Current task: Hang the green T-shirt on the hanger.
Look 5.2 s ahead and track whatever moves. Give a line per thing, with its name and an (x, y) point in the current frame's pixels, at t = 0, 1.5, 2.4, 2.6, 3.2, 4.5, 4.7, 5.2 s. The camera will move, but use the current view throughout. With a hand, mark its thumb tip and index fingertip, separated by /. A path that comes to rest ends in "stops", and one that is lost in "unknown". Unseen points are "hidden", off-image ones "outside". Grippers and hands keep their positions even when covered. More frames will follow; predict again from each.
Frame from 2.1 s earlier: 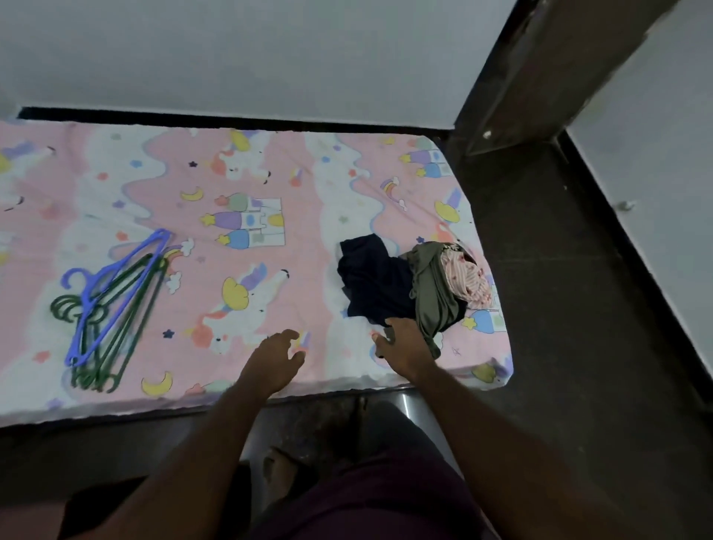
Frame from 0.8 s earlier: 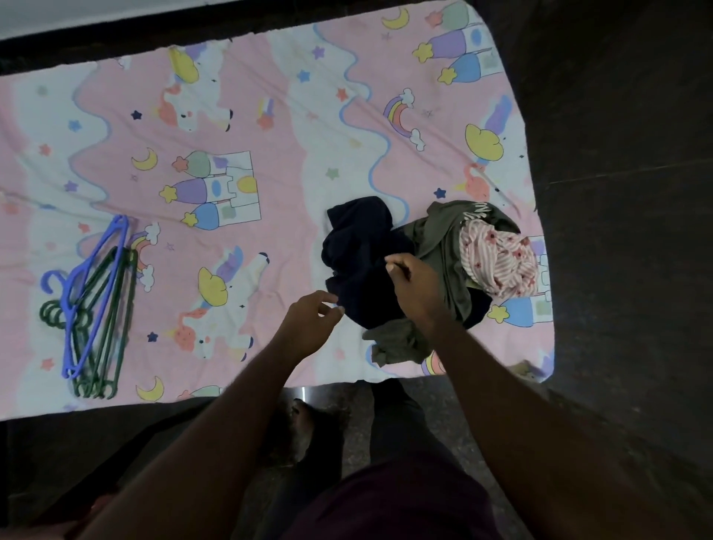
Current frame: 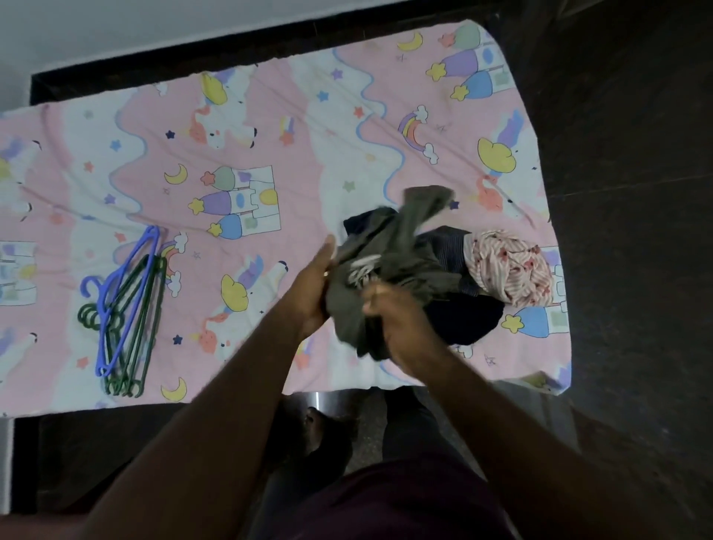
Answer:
olive green printed T-shirt: (388, 265) outside outside outside outside outside outside outside
left hand: (344, 247)/(364, 260) outside outside outside outside outside outside outside
right hand: (356, 308)/(359, 311) outside outside outside outside outside outside outside

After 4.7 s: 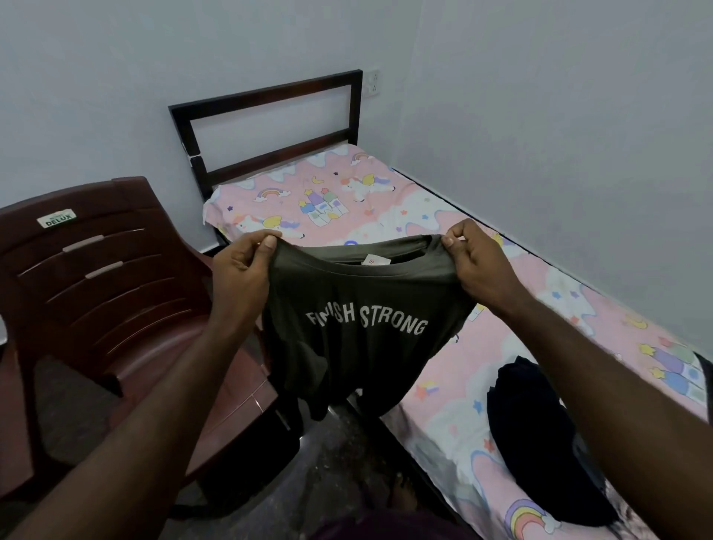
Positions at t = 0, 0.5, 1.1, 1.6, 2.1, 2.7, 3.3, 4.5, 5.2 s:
olive green printed T-shirt: (362, 328) (364, 336) (407, 258) (405, 369) (417, 292) (418, 305) (435, 259) (435, 298) (439, 297)
left hand: (273, 239)/(282, 230) (263, 287)/(262, 283) (322, 211)/(304, 206) (292, 400)/(301, 396) (307, 263)/(315, 259) (302, 239)/(311, 235) (322, 176)/(327, 180) (369, 323)/(351, 313) (371, 313)/(367, 316)
right hand: (443, 237)/(449, 248) (466, 278)/(469, 273) (551, 226)/(543, 204) (515, 441)/(506, 435) (539, 321)/(545, 316) (578, 294)/(574, 279) (639, 251)/(602, 244) (475, 361)/(482, 372) (481, 374)/(481, 369)

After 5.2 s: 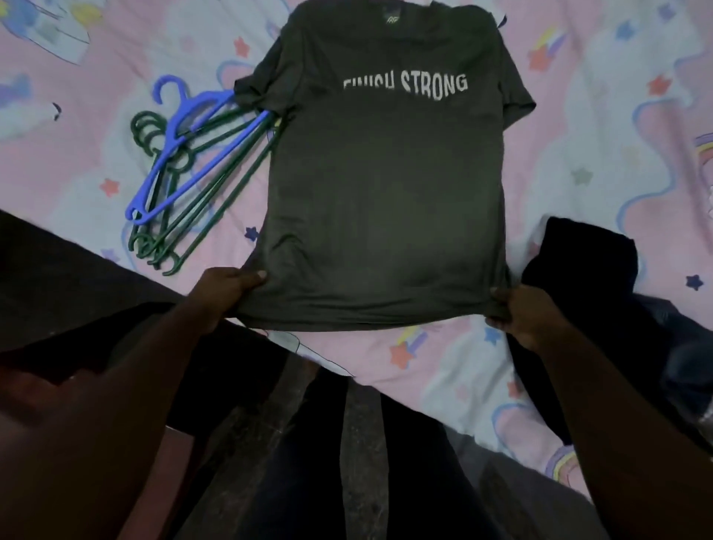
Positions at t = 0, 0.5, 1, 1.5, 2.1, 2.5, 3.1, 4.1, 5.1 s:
olive green printed T-shirt: (388, 173) (378, 171) (377, 187) (385, 178) (379, 182) (389, 205) (389, 205) (387, 222) (386, 212)
blue plastic hanger: (195, 147) (195, 147) (195, 147) (195, 147) (208, 134) (157, 148) (424, 333) (366, 344) (359, 257)
left hand: (264, 272)/(257, 287) (228, 249)/(224, 268) (280, 293)/(264, 263) (236, 244)/(222, 220) (172, 185)/(171, 183) (172, 244)/(171, 246) (425, 364)/(424, 364) (362, 275)/(347, 263) (277, 280)/(257, 257)
right hand: (493, 296)/(494, 292) (501, 265)/(498, 272) (388, 295)/(403, 269) (312, 297)/(330, 239) (314, 296)/(329, 238) (320, 304)/(337, 271) (464, 331)/(453, 352) (406, 342)/(398, 351) (423, 294)/(442, 280)

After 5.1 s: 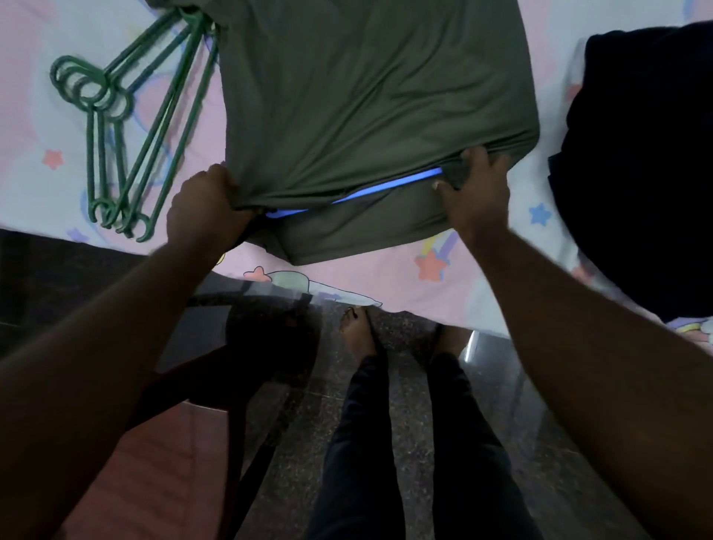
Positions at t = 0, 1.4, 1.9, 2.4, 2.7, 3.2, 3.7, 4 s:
olive green printed T-shirt: (373, 100) (370, 62) (360, 30) (370, 47) (367, 37) (366, 56) (341, 16) (374, 73)
right hand: (442, 185)/(462, 163) (593, 189)/(599, 174) (583, 145)/(584, 139) (658, 191)/(638, 176) (648, 174)/(638, 176) (621, 191)/(615, 188) outside outside

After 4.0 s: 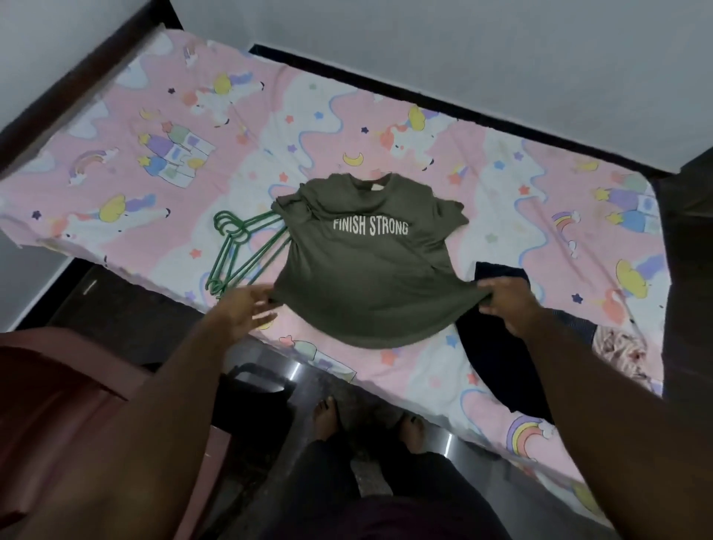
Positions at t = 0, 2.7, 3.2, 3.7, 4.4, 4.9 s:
olive green printed T-shirt: (373, 262) (482, 212) (448, 456) (457, 199) (404, 317) (379, 315)

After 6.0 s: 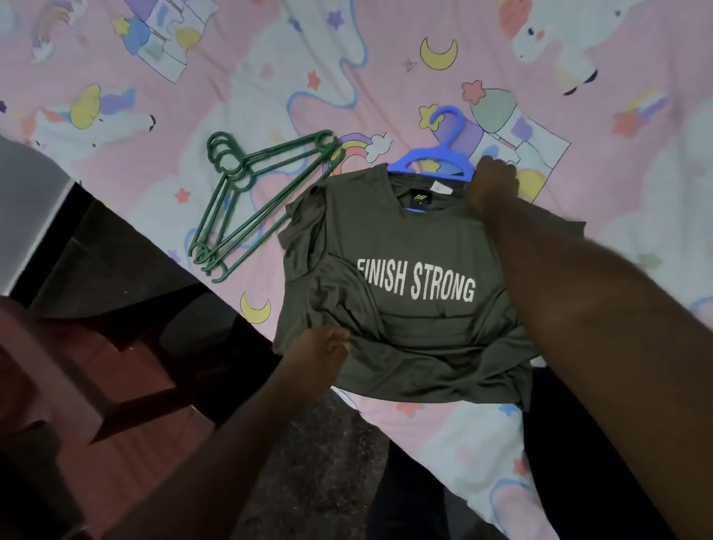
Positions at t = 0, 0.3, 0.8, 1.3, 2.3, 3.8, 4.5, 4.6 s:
left hand: (344, 342)/(347, 343) (330, 376)/(326, 381) unknown

